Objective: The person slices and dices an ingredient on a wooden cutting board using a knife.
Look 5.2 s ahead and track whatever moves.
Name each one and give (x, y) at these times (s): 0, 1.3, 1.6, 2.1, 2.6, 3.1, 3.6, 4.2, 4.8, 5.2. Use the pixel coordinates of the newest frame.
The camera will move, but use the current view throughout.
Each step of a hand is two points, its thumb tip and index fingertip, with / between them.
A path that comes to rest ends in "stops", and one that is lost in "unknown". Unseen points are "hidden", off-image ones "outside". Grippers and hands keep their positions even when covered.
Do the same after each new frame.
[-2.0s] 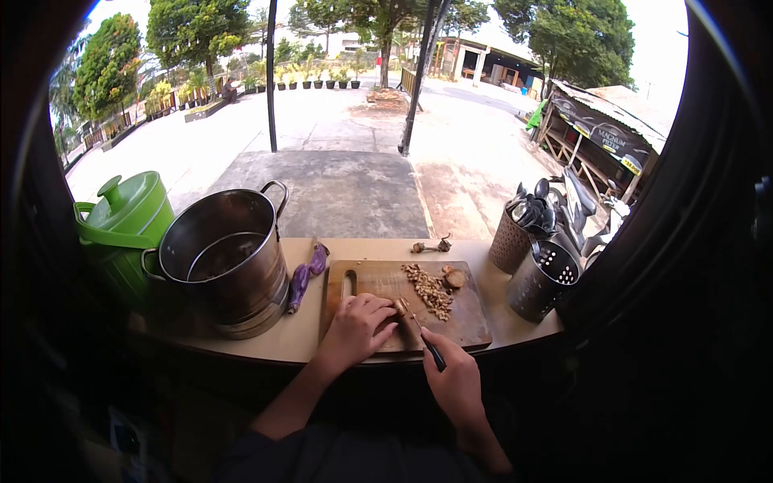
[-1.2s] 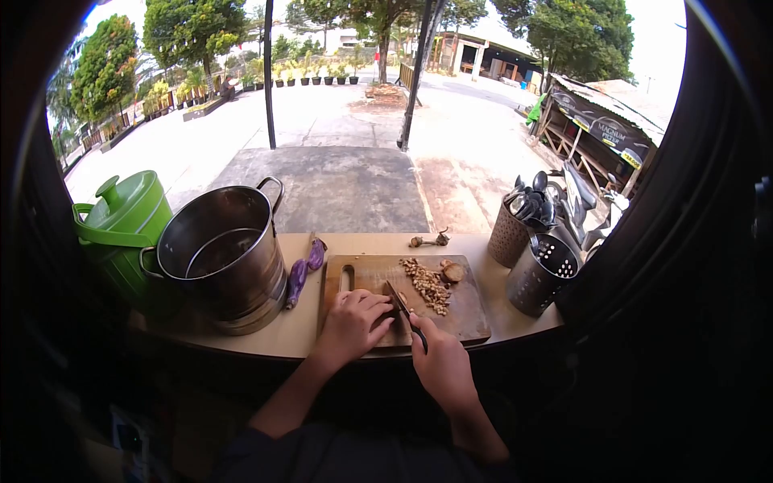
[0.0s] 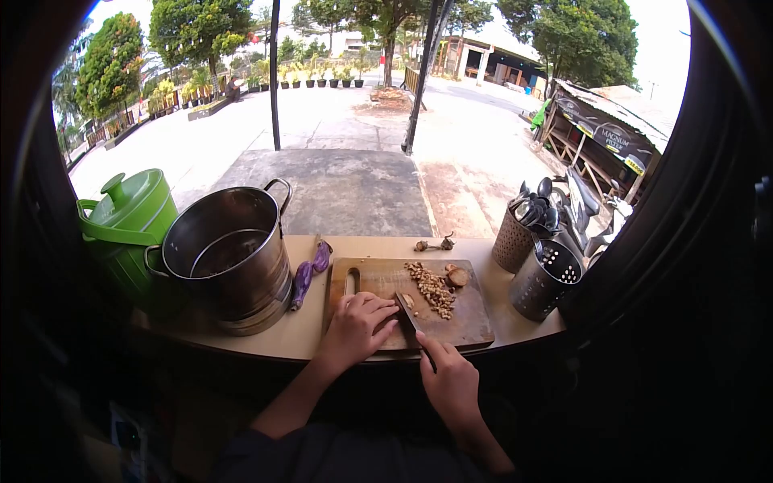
black-handled kitchen knife: (417, 328) (424, 345) (419, 339) (416, 334) (415, 338) (410, 321) (423, 344) (414, 336) (410, 336) (407, 325)
right hand: (423, 355)/(420, 334) (433, 370)/(435, 352) (428, 364)/(427, 344) (426, 359)/(425, 336) (423, 362)/(422, 341) (418, 341)/(418, 324) (433, 368)/(433, 351) (420, 358)/(419, 334) (416, 360)/(417, 342) (414, 346)/(415, 329)

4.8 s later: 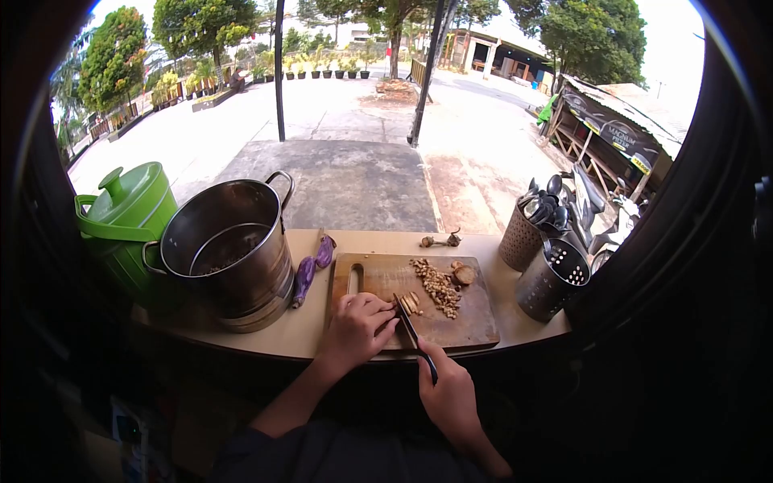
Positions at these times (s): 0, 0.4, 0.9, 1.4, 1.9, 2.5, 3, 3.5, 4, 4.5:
black-handled kitchen knife: (414, 337) (412, 325) (424, 350) (415, 344) (419, 337) (448, 334) (435, 343) (416, 344) (409, 351) (402, 344)
bunch of pale vegetable strips: (405, 305) (405, 305) (405, 305) (405, 305) (405, 305) (403, 305) (389, 309) (378, 309) stops
right hand: (420, 362)/(422, 342) (418, 347)/(420, 329) (431, 375)/(433, 355) (421, 367)/(419, 342) (424, 360)/(426, 339) (453, 360)/(460, 337) (443, 374)/(447, 351) (421, 367)/(424, 345) (411, 375)/(417, 353) (406, 365)/(409, 346)

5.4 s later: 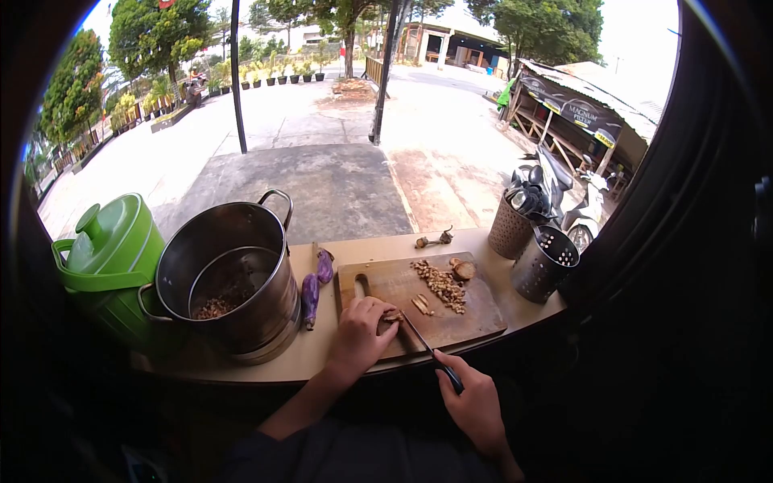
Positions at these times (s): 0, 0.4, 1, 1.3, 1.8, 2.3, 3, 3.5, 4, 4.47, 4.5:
black-handled kitchen knife: (430, 350) (424, 351) (427, 352) (429, 358) (417, 345) (425, 348) (413, 342) (421, 350) (409, 344) (416, 345) (417, 346)
right hand: (440, 373)/(441, 354) (432, 371)/(432, 352) (437, 373)/(437, 354) (437, 377)/(437, 357) (424, 365)/(424, 344) (433, 369)/(433, 350) (422, 362)/(421, 343) (428, 370)/(428, 348) (417, 361)/(416, 342) (425, 366)/(424, 346) (424, 366)/(424, 346)

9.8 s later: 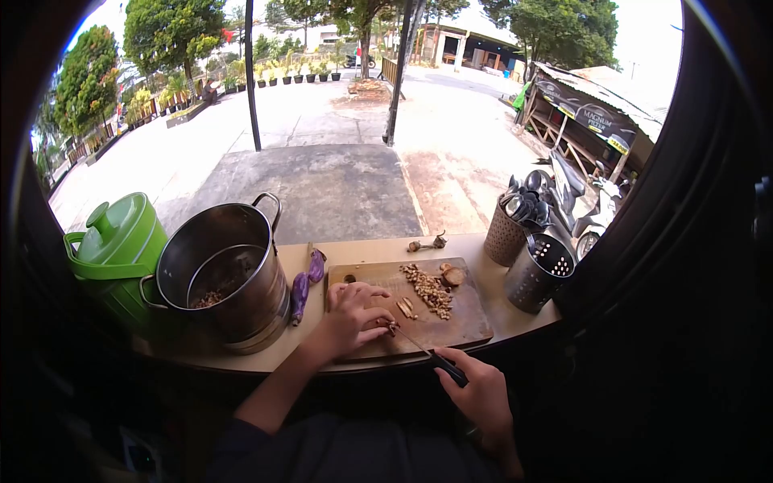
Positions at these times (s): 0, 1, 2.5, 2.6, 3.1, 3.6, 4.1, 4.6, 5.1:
black-handled kitchen knife: (426, 351) (445, 340) (421, 364) (411, 361) (446, 321) (434, 337) (426, 341) stops
bunch of pale vegetable strips: (407, 309) (406, 310) (401, 296) (399, 292) (398, 309) (392, 305) (391, 307) stops
left hand: (385, 334)/(388, 321) (391, 313)/(390, 309) (402, 305)/(402, 296) (401, 301)/(400, 292) (396, 316)/(392, 308) (398, 319)/(392, 310) stops
right hand: (439, 372)/(441, 350) (456, 362)/(461, 343) (435, 380)/(436, 359) (427, 378)/(426, 358) (452, 339)/(456, 322) (443, 357)/(444, 337) (435, 360)/(435, 342) stops

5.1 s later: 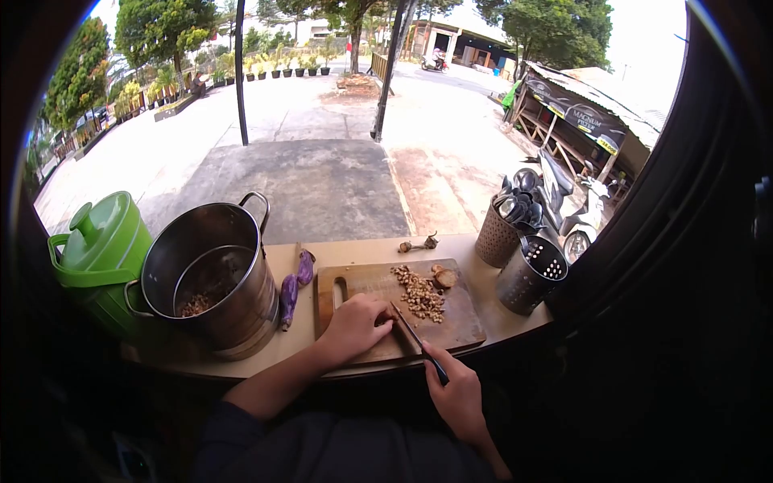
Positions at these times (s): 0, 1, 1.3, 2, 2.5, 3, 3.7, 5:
black-handled kitchen knife: (419, 343) (415, 352) (415, 353) (417, 342) (411, 352) (400, 334) (409, 352) (401, 335)
right hand: (428, 363)/(428, 344) (423, 368)/(423, 349) (421, 369)/(420, 351) (426, 358)/(426, 339) (418, 368)/(419, 349) (409, 356)/(407, 337) (417, 368)/(416, 349) (411, 356)/(410, 337)

